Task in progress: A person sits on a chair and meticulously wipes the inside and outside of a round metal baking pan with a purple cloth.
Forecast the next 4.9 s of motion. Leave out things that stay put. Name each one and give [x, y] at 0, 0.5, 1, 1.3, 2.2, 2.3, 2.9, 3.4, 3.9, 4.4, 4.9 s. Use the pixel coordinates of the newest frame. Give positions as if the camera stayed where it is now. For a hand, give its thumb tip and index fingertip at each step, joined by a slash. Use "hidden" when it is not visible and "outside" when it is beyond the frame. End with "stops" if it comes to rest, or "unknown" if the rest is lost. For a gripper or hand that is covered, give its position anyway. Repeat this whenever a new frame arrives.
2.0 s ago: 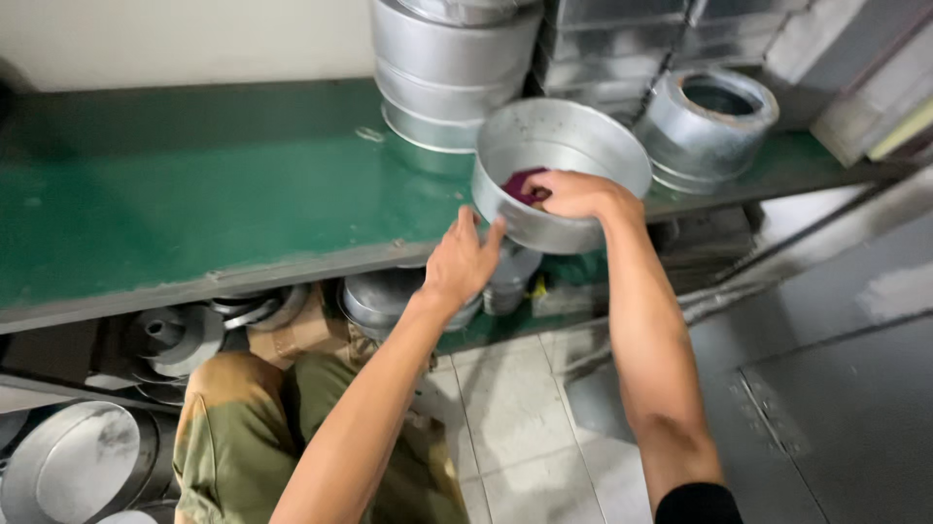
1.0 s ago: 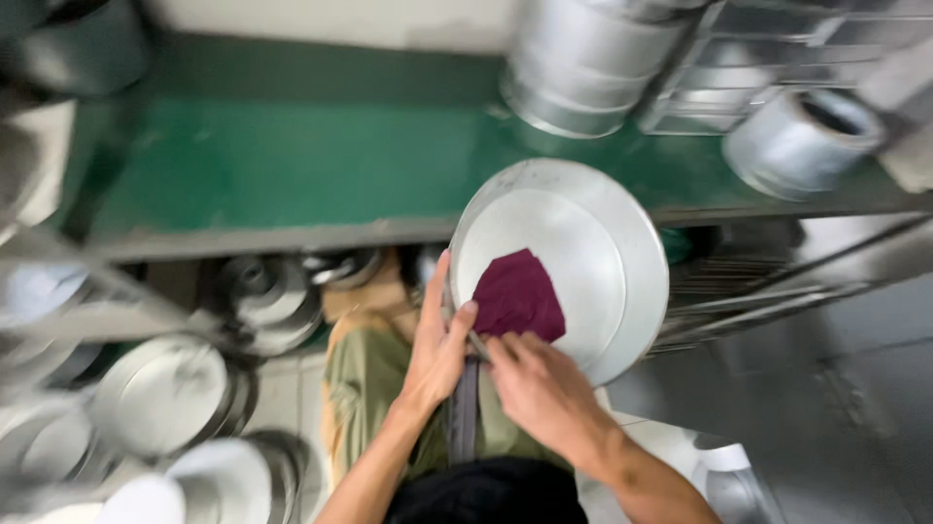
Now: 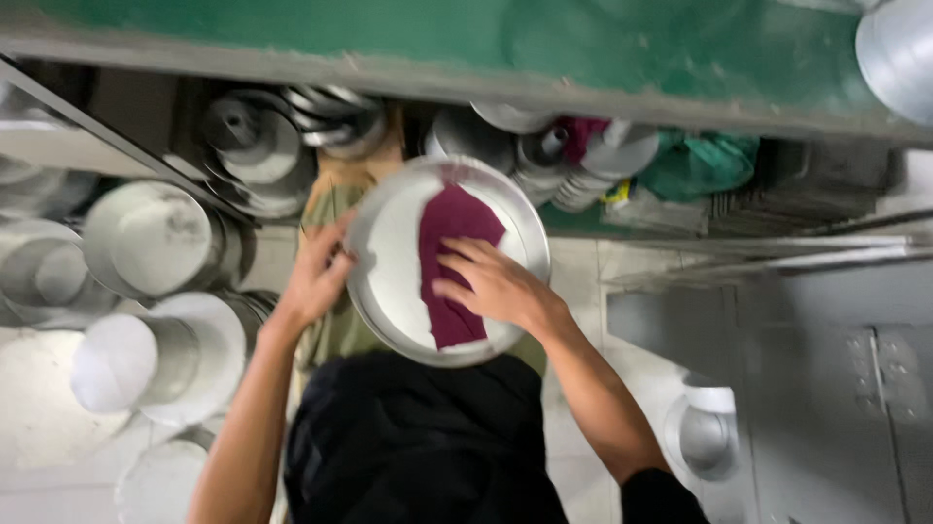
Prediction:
round metal baking pan: [448, 262] [433, 245] [430, 245] [444, 240] [435, 243] stops
purple cloth: [458, 259] [448, 231] [440, 235] [429, 220] [483, 262] [478, 270] [380, 227] [459, 292] [387, 215] [428, 211] [395, 290]
left hand: [350, 251]/[356, 214] [335, 255]/[339, 205] [318, 217]/[333, 171] [358, 232]/[367, 175] [339, 238]/[345, 186] [344, 237]/[348, 185] [335, 237]/[344, 183] [338, 234]/[347, 185] [334, 231]/[341, 182] [344, 236]/[344, 189] [339, 229]/[341, 187]
right hand: [433, 286]/[435, 259] [436, 248]/[451, 204] [425, 257]/[438, 209] [411, 240]/[427, 193] [465, 280]/[489, 250] [460, 277]/[488, 256] [366, 241]/[364, 211] [442, 312]/[439, 292] [385, 219]/[390, 193] [415, 224]/[436, 189] [427, 319]/[387, 310]

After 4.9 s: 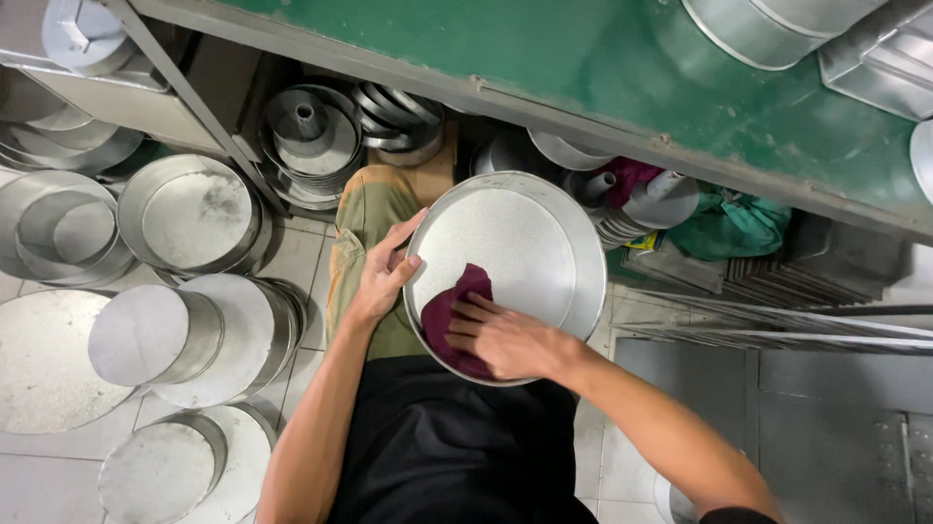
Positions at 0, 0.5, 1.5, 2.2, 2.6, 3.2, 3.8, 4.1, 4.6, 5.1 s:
purple cloth: [455, 320] [494, 231] [444, 271] [512, 244] [490, 346] [505, 235] [455, 316] [452, 255] [441, 285] [446, 296]
right hand: [485, 353]/[445, 339] [479, 244]/[490, 212] [425, 301]/[428, 272] [498, 258]/[516, 220] [502, 346]/[498, 340] [493, 250]/[502, 221] [448, 328]/[449, 323] [445, 280]/[447, 236] [435, 322]/[422, 289] [442, 342]/[426, 294]

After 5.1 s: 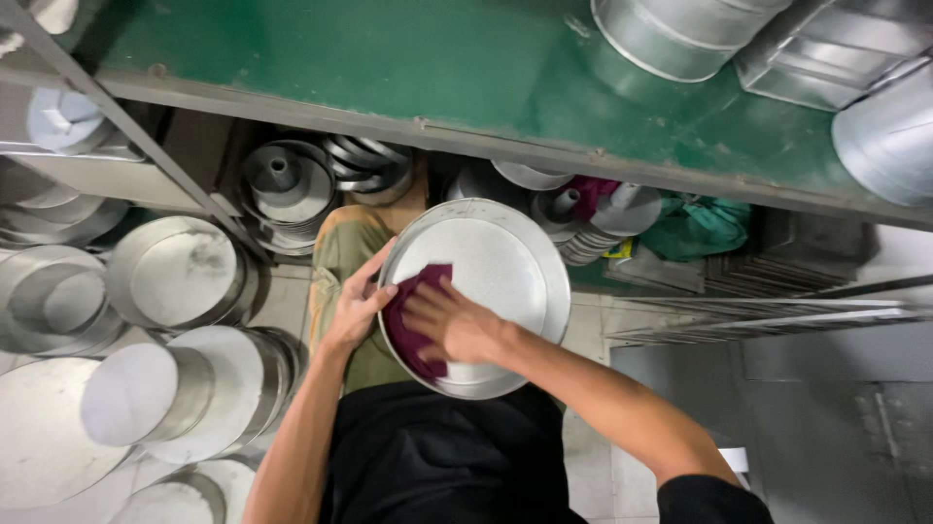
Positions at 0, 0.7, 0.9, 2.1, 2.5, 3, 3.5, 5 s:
purple cloth: [418, 320] [497, 337] [469, 333] [420, 282] [473, 344] [462, 255] [487, 347] [438, 350]
left hand: [397, 284]/[393, 243] [402, 283]/[399, 243] [399, 278]/[398, 240] [392, 289]/[392, 249] [399, 291]/[400, 249] [394, 294]/[393, 249] [396, 296]/[393, 251] [382, 316]/[393, 241]
right hand: [418, 365]/[399, 321] [498, 366]/[489, 338] [459, 370]/[459, 336] [396, 323]/[405, 282] [497, 374]/[468, 361] [442, 285]/[443, 241] [480, 383]/[477, 369] [423, 387]/[430, 373]

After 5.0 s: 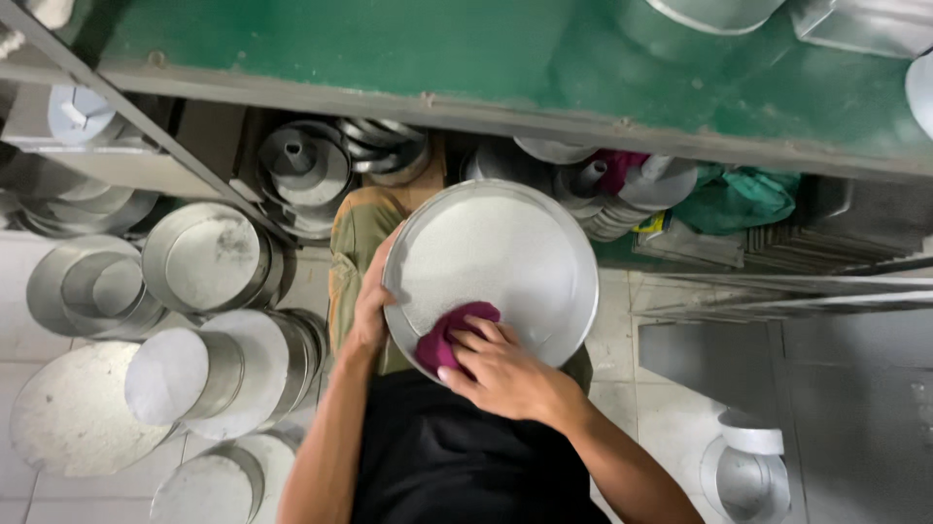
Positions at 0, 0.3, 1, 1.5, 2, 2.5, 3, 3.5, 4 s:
round metal baking pan: [490, 284] [504, 210] [489, 232] [496, 236] [486, 229] [494, 227] [499, 223] [510, 221] [537, 225]
purple cloth: [453, 333] [515, 265] [413, 272] [500, 280] [429, 270] [424, 268] [497, 273] [478, 280] [479, 256]
left hand: [394, 300]/[404, 222] [420, 291]/[378, 199] [370, 268]/[396, 218] [376, 277]/[398, 221] [371, 273]/[390, 219] [375, 268]/[397, 216] [370, 269]/[394, 206] [402, 294]/[405, 219] [412, 325]/[415, 228]
right hand: [438, 372]/[447, 356] [522, 302]/[502, 272] [412, 273]/[422, 275] [489, 286]/[498, 287] [420, 295]/[419, 273] [425, 289]/[417, 273] [458, 337]/[474, 279] [448, 313]/[447, 296] [424, 265]/[437, 243]

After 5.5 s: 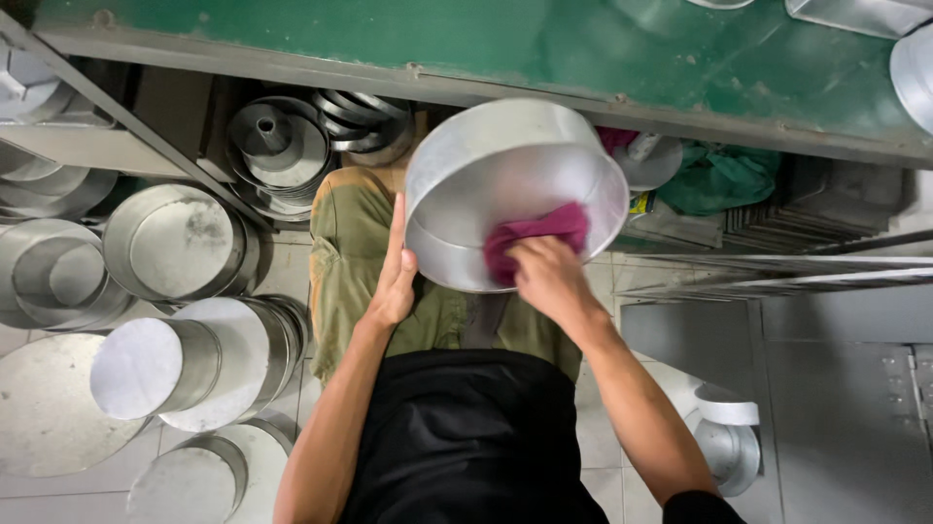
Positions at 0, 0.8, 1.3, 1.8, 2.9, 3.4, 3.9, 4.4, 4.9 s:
purple cloth: [534, 240] [534, 239] [461, 251] [428, 231] [483, 261] [435, 252] [534, 241] [473, 260] [455, 262]
left hand: [406, 250]/[400, 197] [411, 257]/[400, 198] [407, 255]/[395, 200] [410, 259]/[401, 197] [372, 254]/[380, 198] [399, 260]/[391, 201] [437, 267]/[411, 211] stops
right hand: [517, 272]/[507, 256] [524, 271]/[510, 253] [450, 271]/[441, 259] [419, 248]/[407, 229] [460, 293]/[449, 264] [423, 316]/[400, 243] [510, 265]/[505, 254] [472, 279]/[468, 268] [441, 286]/[436, 268]

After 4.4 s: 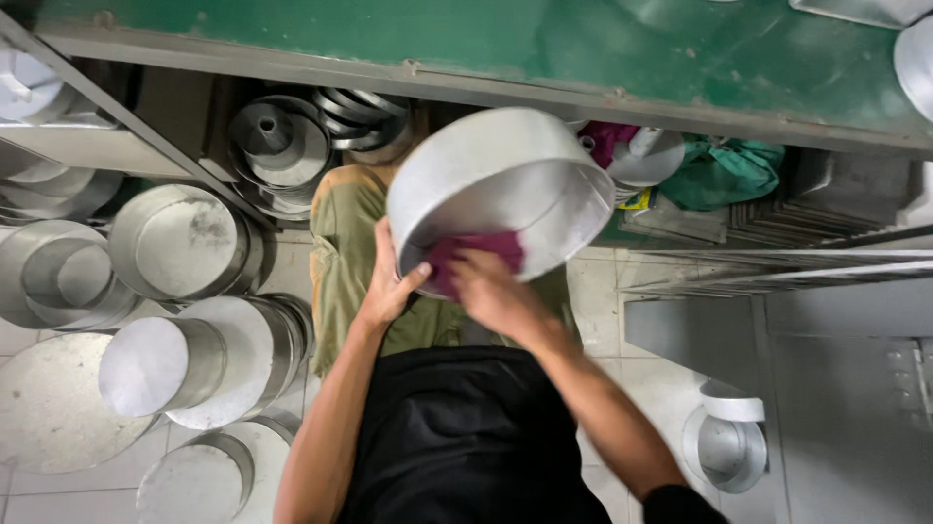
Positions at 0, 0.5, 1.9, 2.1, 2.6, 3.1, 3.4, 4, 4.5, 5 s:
round metal baking pan: [500, 201] [507, 204] [503, 203] [496, 202] [498, 205] [541, 192] [501, 195] [504, 194] [499, 197] [497, 200]
purple cloth: [472, 258] [454, 259] [464, 262] [454, 259] [468, 265] [476, 251] [425, 246] [539, 226] [518, 241] [431, 253]
left hand: [433, 265]/[403, 207] [435, 268]/[408, 206] [430, 266]/[403, 200] [424, 263]/[395, 200] [426, 264]/[395, 199] [408, 267]/[410, 199] [392, 272]/[386, 196] [423, 257]/[386, 194] [419, 264]/[384, 193] [412, 267]/[377, 195]
right hand: [471, 277]/[467, 265] [441, 284]/[435, 266] [451, 294]/[443, 270] [441, 287]/[433, 261] [433, 310]/[438, 273] [439, 256]/[448, 240] [413, 292]/[398, 248] [524, 256]/[518, 246] [502, 261]/[495, 258] [425, 271]/[413, 253]

